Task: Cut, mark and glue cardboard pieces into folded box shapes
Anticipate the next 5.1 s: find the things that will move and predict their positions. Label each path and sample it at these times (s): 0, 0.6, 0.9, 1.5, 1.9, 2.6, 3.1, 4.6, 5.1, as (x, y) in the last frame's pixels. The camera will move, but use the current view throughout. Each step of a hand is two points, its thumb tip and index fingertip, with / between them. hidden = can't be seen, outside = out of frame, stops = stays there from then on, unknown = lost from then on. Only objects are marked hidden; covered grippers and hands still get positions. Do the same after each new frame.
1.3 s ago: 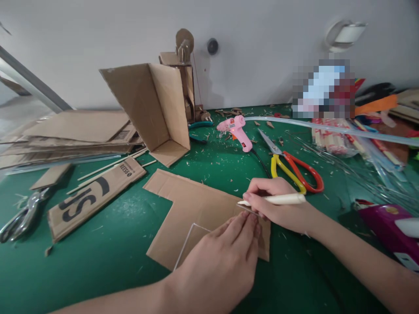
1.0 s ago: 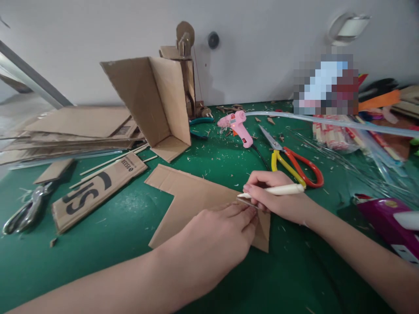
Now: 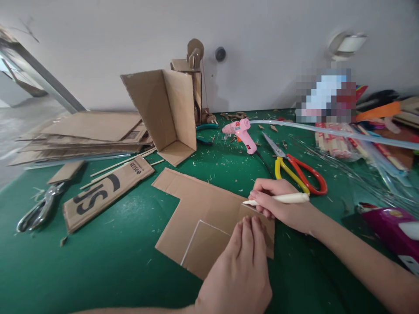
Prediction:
white marker pen: (277, 200) (275, 200) (285, 198) (316, 196) (303, 204) (234, 209) (225, 210) (222, 205) (236, 207)
left hand: (268, 258)/(267, 228) (266, 258)/(266, 229) (264, 257)/(266, 230) (265, 260)/(267, 228) (288, 284)/(267, 231) (314, 292)/(273, 230) (316, 295)/(274, 230) (316, 301)/(272, 230) (316, 302)/(273, 231)
right hand: (248, 192)/(256, 206) (249, 195)/(257, 206) (257, 197)/(273, 209) (276, 196)/(298, 207) (275, 205)/(298, 213) (210, 226)/(235, 230) (218, 222)/(231, 230) (202, 210)/(215, 214) (220, 213)/(237, 216)

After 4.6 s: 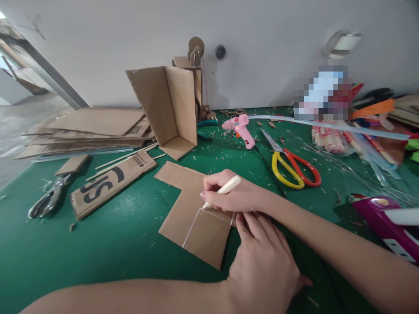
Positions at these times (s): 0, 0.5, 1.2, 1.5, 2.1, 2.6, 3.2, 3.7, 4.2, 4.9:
white marker pen: (221, 192) (234, 194) (229, 197) (231, 195) (229, 196) (228, 194) (222, 196) (223, 195) (225, 193) (227, 192)
right hand: (203, 196)/(214, 200) (219, 200)/(235, 202) (220, 205)/(235, 206) (218, 202)/(234, 202) (219, 202)/(234, 203) (208, 197)/(221, 203) (203, 203)/(210, 205) (204, 203)/(213, 206) (209, 201)/(217, 205) (212, 200)/(220, 204)

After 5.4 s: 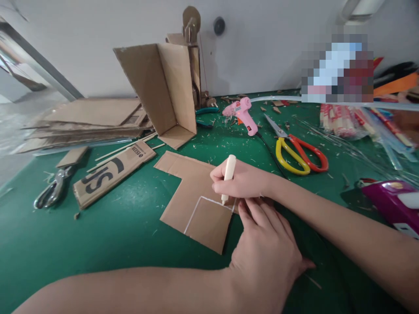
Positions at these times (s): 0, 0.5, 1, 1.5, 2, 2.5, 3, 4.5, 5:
white marker pen: (228, 179) (239, 167) (233, 180) (232, 180) (246, 149) (263, 129) (241, 120) (245, 140) (245, 140)
large notched cardboard sheet: (204, 194) (204, 194) (204, 194) (204, 194) (204, 194) (204, 194) (204, 194) (170, 152) hidden
small square cardboard template: hidden (254, 199) (255, 199) (255, 199) (256, 199) (274, 226) (206, 146) hidden (211, 143)
red and yellow scissors: (291, 147) (291, 147) (291, 147) (291, 147) (291, 147) (291, 147) (291, 147) (294, 141) (361, 185)
left hand: (307, 258)/(269, 204) (309, 260)/(270, 202) (307, 258)/(271, 204) (307, 258)/(269, 204) (303, 253)/(272, 206) (302, 274)/(325, 253) (191, 149)/(208, 146) (151, 148)/(156, 153) unknown
right hand: (218, 188)/(231, 188) (214, 170)/(229, 178) (218, 188)/(235, 190) (220, 190)/(236, 191) (219, 147)/(231, 166) (239, 118)/(235, 144) (235, 134)/(226, 120) (295, 158)/(304, 151) (335, 201)/(340, 207)

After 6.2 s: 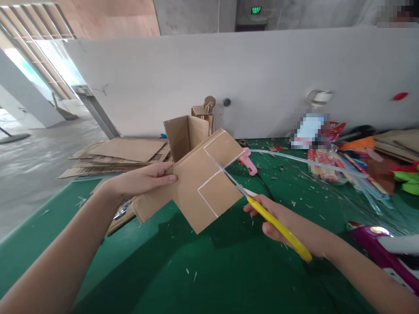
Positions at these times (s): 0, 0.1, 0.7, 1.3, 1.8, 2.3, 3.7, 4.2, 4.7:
large notched cardboard sheet: (195, 180) (196, 180) (197, 179) (199, 178) (199, 178) (199, 177) (203, 188) (203, 199) (184, 220)
red and yellow scissors: (259, 208) (258, 207) (259, 208) (256, 206) (255, 207) (255, 205) (256, 211) (254, 215) (246, 214)
small cardboard piece with white lines: hidden hidden hidden hidden hidden hidden (235, 158) (239, 167) (239, 167)
left hand: (178, 178)/(180, 181) (179, 178)/(177, 183) (180, 179)/(174, 184) (182, 180)/(182, 182) (182, 181)/(186, 180) (180, 178)/(179, 183) (186, 187)/(192, 187) (188, 193)/(190, 196) (178, 196)/(182, 190)
right hand: (256, 227)/(246, 208) (254, 224)/(246, 209) (244, 208)/(254, 213) (243, 208)/(254, 215) (244, 210)/(255, 214) (245, 218)/(256, 218) (243, 217)/(251, 219) (242, 217)/(251, 223) (233, 221)/(248, 227)

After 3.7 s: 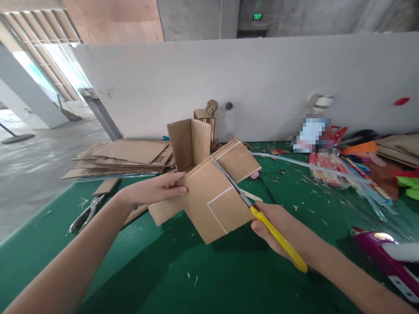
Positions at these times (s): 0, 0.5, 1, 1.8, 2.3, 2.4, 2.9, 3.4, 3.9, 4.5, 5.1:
large notched cardboard sheet: (206, 191) (206, 202) (186, 223) (192, 231) stops
red and yellow scissors: (259, 215) (257, 220) (248, 218) (266, 188) (262, 196) (261, 196) (262, 196) (261, 204) (260, 207) (257, 205) (249, 198)
small cardboard piece with white lines: (238, 161) (241, 170) (241, 170) (276, 231) (198, 184) (204, 190) (211, 173) (205, 163) (208, 167) (211, 169) (206, 168)
left hand: (189, 189)/(194, 190) (191, 196)/(192, 199) (180, 199)/(184, 192) (279, 254)/(269, 219) (193, 192)/(196, 164) (197, 190)/(198, 175) (208, 174)/(204, 170) (207, 172)/(201, 165) (210, 176)/(204, 167) (213, 178)/(207, 170) (209, 174)/(203, 169)
right hand: (246, 220)/(253, 222) (244, 221)/(253, 227) (235, 225)/(249, 231) (254, 195)/(267, 197) (253, 190)/(250, 206) (252, 192)/(249, 209) (258, 196)/(250, 211) (256, 219)/(247, 204) (255, 223)/(247, 209) (246, 212)/(257, 213) (238, 208)/(251, 207)

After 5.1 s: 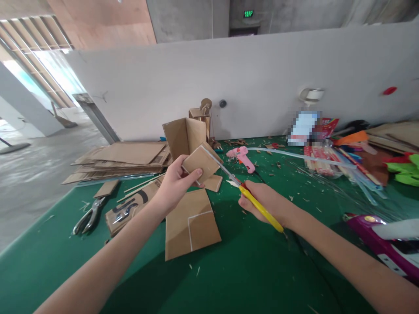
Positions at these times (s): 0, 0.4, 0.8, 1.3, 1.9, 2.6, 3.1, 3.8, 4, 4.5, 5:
small cardboard piece with white lines: (202, 164) (200, 163) (205, 167) (206, 170) (199, 172) (197, 171) (199, 168) (198, 168) (198, 169) (200, 172) (203, 176)
left hand: (204, 169)/(199, 165) (202, 169)/(197, 164) (208, 173)/(201, 168) (209, 174)/(203, 170) (199, 178)/(199, 172) (198, 166)/(201, 166) (200, 165)/(200, 166) (199, 164)/(200, 165) (199, 165)/(200, 165) (201, 166)/(201, 170) (204, 169)/(203, 173)
right hand: (235, 201)/(247, 199) (229, 192)/(243, 195) (232, 197)/(246, 196) (231, 195)/(244, 197) (238, 197)/(238, 196) (242, 202)/(235, 193) (239, 200)/(239, 196) (235, 201)/(244, 199) (234, 200)/(247, 200) (234, 201)/(246, 201) (233, 203)/(246, 201)

